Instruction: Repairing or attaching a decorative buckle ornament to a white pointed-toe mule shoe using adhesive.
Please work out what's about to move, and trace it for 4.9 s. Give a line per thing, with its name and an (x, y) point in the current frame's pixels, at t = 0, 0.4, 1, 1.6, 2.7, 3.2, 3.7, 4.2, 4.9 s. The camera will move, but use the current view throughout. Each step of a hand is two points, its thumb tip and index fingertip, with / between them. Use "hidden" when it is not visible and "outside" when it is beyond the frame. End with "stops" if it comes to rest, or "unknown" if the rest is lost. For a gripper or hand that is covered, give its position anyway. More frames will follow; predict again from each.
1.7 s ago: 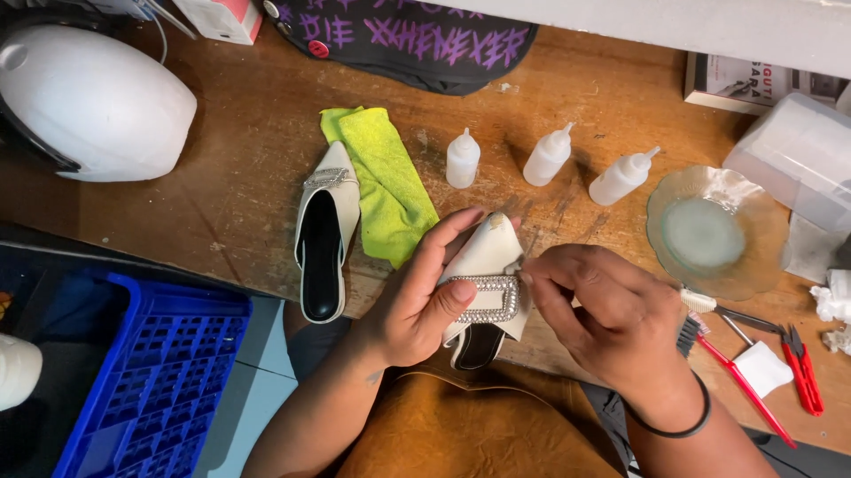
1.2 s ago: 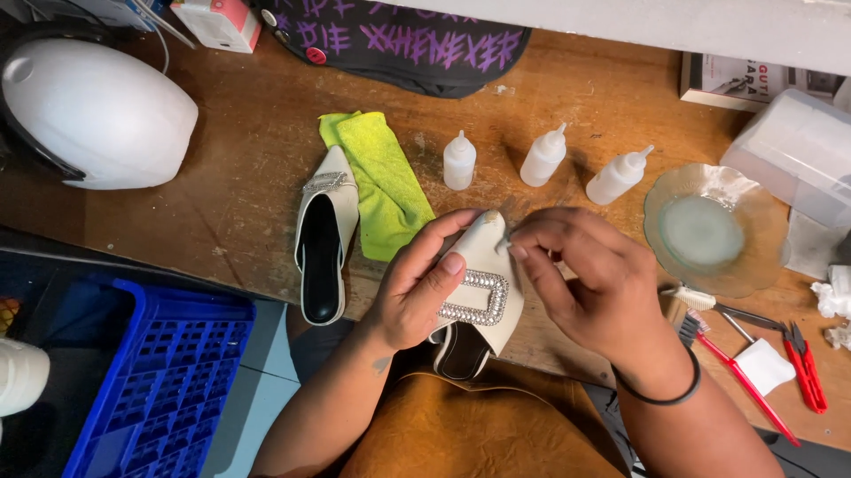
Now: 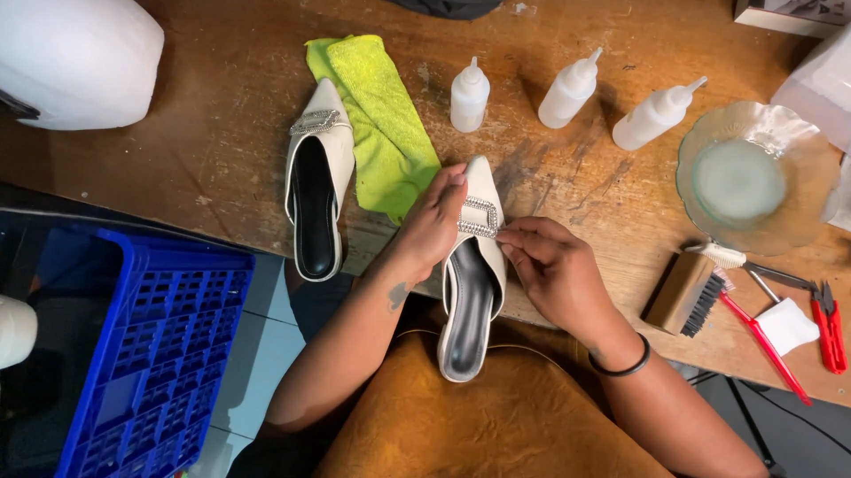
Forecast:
white pointed mule with rhinestone buckle: (472, 266) (467, 261) (476, 259) (492, 258) stops
small grayish cleaning wad: (497, 235) (486, 237) hidden hidden hidden hidden hidden (532, 200) hidden
left hand: (462, 174)/(470, 163) (443, 244)/(439, 197) (483, 255)/(470, 206) (496, 226)/(478, 191) (495, 221)/(481, 190) (500, 224)/(484, 193) (497, 223)/(482, 193) (500, 219)/(486, 188) (498, 226)/(484, 196)
right hand: (505, 246)/(497, 239) (494, 247)/(496, 239) (492, 236)/(491, 230) (519, 216)/(519, 210) (512, 236)/(508, 234) (523, 232)/(514, 230) (516, 235)/(502, 234) (536, 207)/(533, 209) (522, 223)/(516, 218)

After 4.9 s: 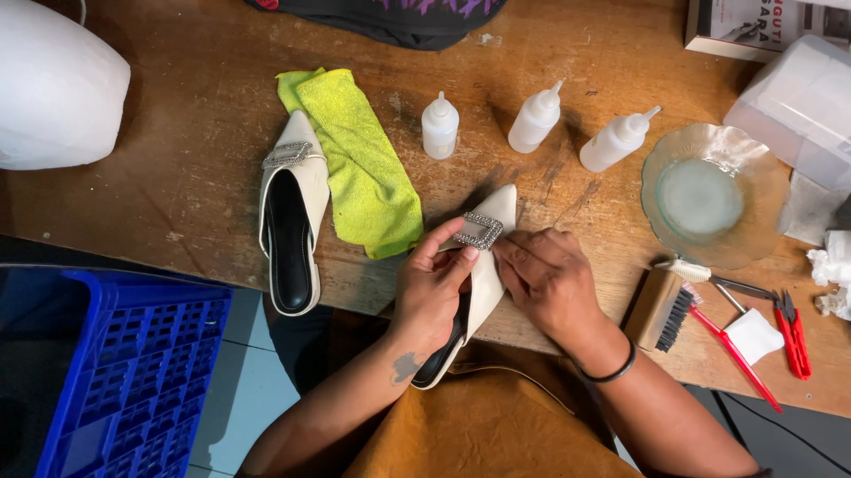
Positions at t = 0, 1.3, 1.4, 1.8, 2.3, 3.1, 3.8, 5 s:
white pointed mule with rhinestone buckle: (477, 284) (477, 285) (478, 286) (480, 285) (483, 282) (496, 286) (490, 288) (482, 288)
small grayish cleaning wad: hidden hidden hidden (506, 216) (508, 259) (529, 267) (523, 245) (516, 262)
left hand: (476, 252)/(461, 222) (473, 253)/(460, 222) (476, 254)/(462, 221) (474, 254)/(460, 219) (494, 279)/(452, 210) (491, 296)/(456, 223) (488, 290)/(453, 218) (482, 289)/(450, 216)
right hand: (497, 250)/(491, 247) (492, 267)/(487, 263) (506, 250)/(499, 245) (511, 229)/(503, 222) (512, 275)/(504, 263) (524, 286)/(517, 277) (524, 260)/(520, 249) (514, 278)/(509, 270)

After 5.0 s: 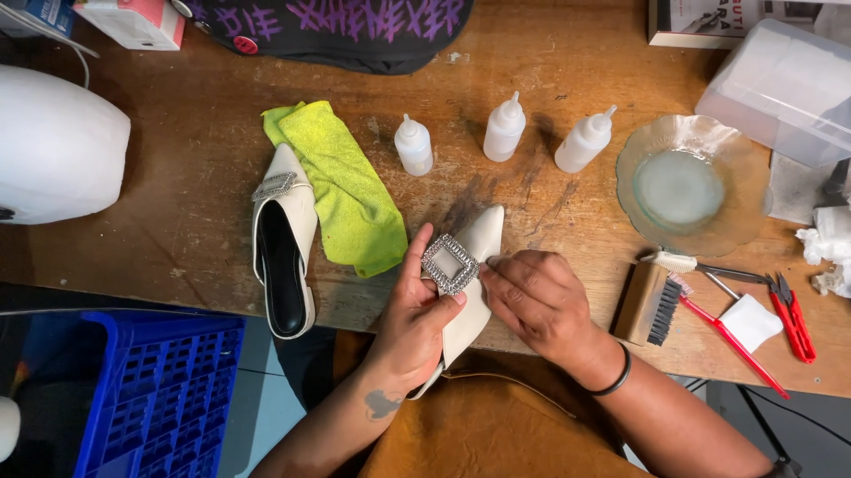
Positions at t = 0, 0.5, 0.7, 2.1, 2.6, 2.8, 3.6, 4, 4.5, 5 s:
white pointed mule with rhinestone buckle: (464, 295) (460, 294) (455, 287) (456, 287) (447, 284) (444, 285) (453, 290) (452, 282) stops
small grayish cleaning wad: (484, 267) (492, 245) (471, 276) (461, 264) (444, 288) (460, 265) (469, 255) (468, 253) (444, 318) (468, 269)
left hand: (463, 296)/(428, 228) (452, 285)/(414, 218) (433, 282)/(411, 225) (420, 272)/(405, 224) (409, 266)/(399, 221) (413, 269)/(396, 215) (429, 267)/(421, 214) (439, 242)/(439, 205) (443, 238)/(441, 207) (448, 244)/(444, 209)
right hand: (484, 282)/(477, 276) (497, 259)/(487, 254) (483, 276)/(469, 275) (463, 271)/(459, 269) (444, 298)/(435, 296) (463, 280)/(455, 276) (476, 275)/(465, 259) (473, 267)/(470, 259) (453, 332)/(441, 327) (477, 275)/(469, 273)

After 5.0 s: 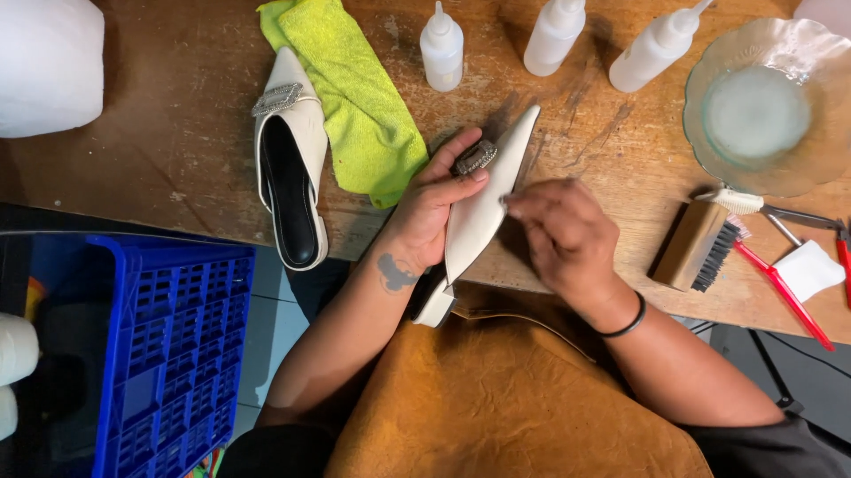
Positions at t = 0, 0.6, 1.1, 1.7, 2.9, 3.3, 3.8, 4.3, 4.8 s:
white pointed mule with rhinestone buckle: (477, 215) (477, 215) (485, 209) (481, 206) (513, 206) (512, 210) (503, 213) (476, 202) (491, 202)
small grayish cleaning wad: (507, 202) (517, 149) (486, 254) (471, 278) hidden (518, 224) (532, 181) (498, 203) (522, 162)
left hand: (480, 174)/(475, 133) (479, 175)/(472, 133) (483, 162)/(457, 126) (475, 160)/(450, 124) (509, 170)/(478, 129) (501, 173)/(475, 134) (481, 176)/(462, 136) (450, 205)/(427, 157) (466, 236)/(440, 154)
right hand: (517, 208)/(507, 207) (524, 151)/(522, 150) (491, 262)/(477, 261) (482, 289)/(466, 284) (519, 220)/(511, 211) (525, 232)/(520, 227) (541, 184)/(536, 179) (515, 215)/(494, 213) (539, 175)/(520, 165)

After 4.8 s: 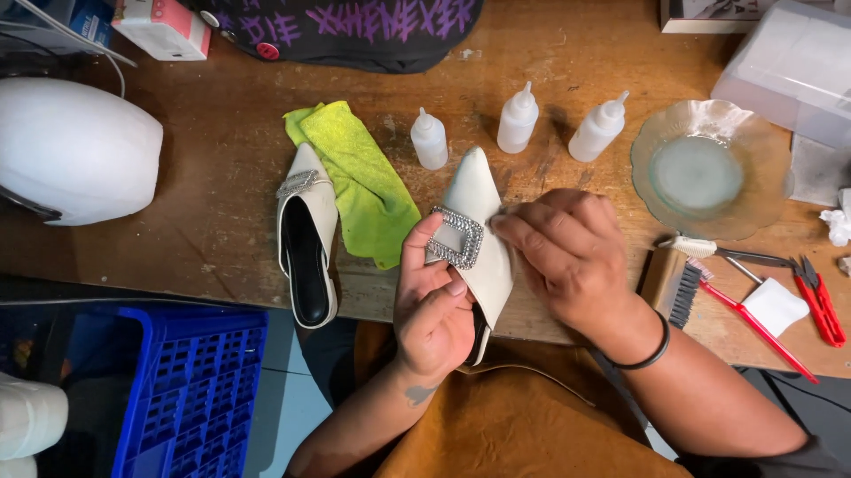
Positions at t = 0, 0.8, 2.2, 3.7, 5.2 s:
white pointed mule with rhinestone buckle: (477, 255) (485, 252) (426, 269) (426, 259) (483, 295)
small grayish cleaning wad: (495, 220) hidden (494, 313) (528, 312) (557, 308)
left hand: (458, 285)/(434, 218) (460, 288)/(444, 216) (398, 246)/(372, 221) (394, 250)/(383, 230) (487, 278)/(492, 265)
right hand: (509, 230)/(494, 223) (495, 281)/(486, 278) (508, 309)/(498, 309) (545, 311)/(533, 316) (585, 314)/(570, 312)

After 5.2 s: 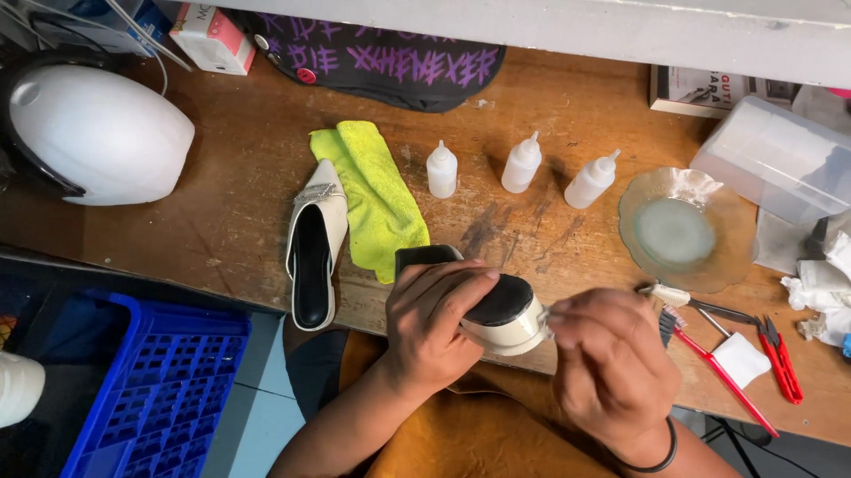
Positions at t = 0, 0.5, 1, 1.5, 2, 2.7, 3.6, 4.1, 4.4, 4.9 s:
white pointed mule with rhinestone buckle: (481, 303) (488, 328) (491, 333) (500, 325) (501, 340) (457, 294) (454, 269) (472, 303) (481, 308) (460, 260)
small grayish cleaning wad: (547, 319) (549, 313) (522, 320) (508, 272) (517, 260) (550, 281) hidden hidden hidden (548, 287)
left hand: (487, 289)/(493, 275) (513, 321)/(497, 299) (514, 335)/(507, 313) (530, 313)/(501, 256) (516, 308)/(518, 265) (405, 221)/(425, 230) (388, 254)/(399, 243) (386, 303)/(382, 279) (459, 349)/(454, 327) (463, 267)/(462, 246)
right hand: (571, 325)/(557, 324) (566, 314)/(557, 314) (543, 322)/(530, 317) (526, 293)/(517, 277) (534, 269)/(523, 264) (560, 275)/(554, 276) (611, 343)/(617, 306) (568, 315)/(570, 282) (577, 308)/(575, 288) (551, 290)/(547, 270)

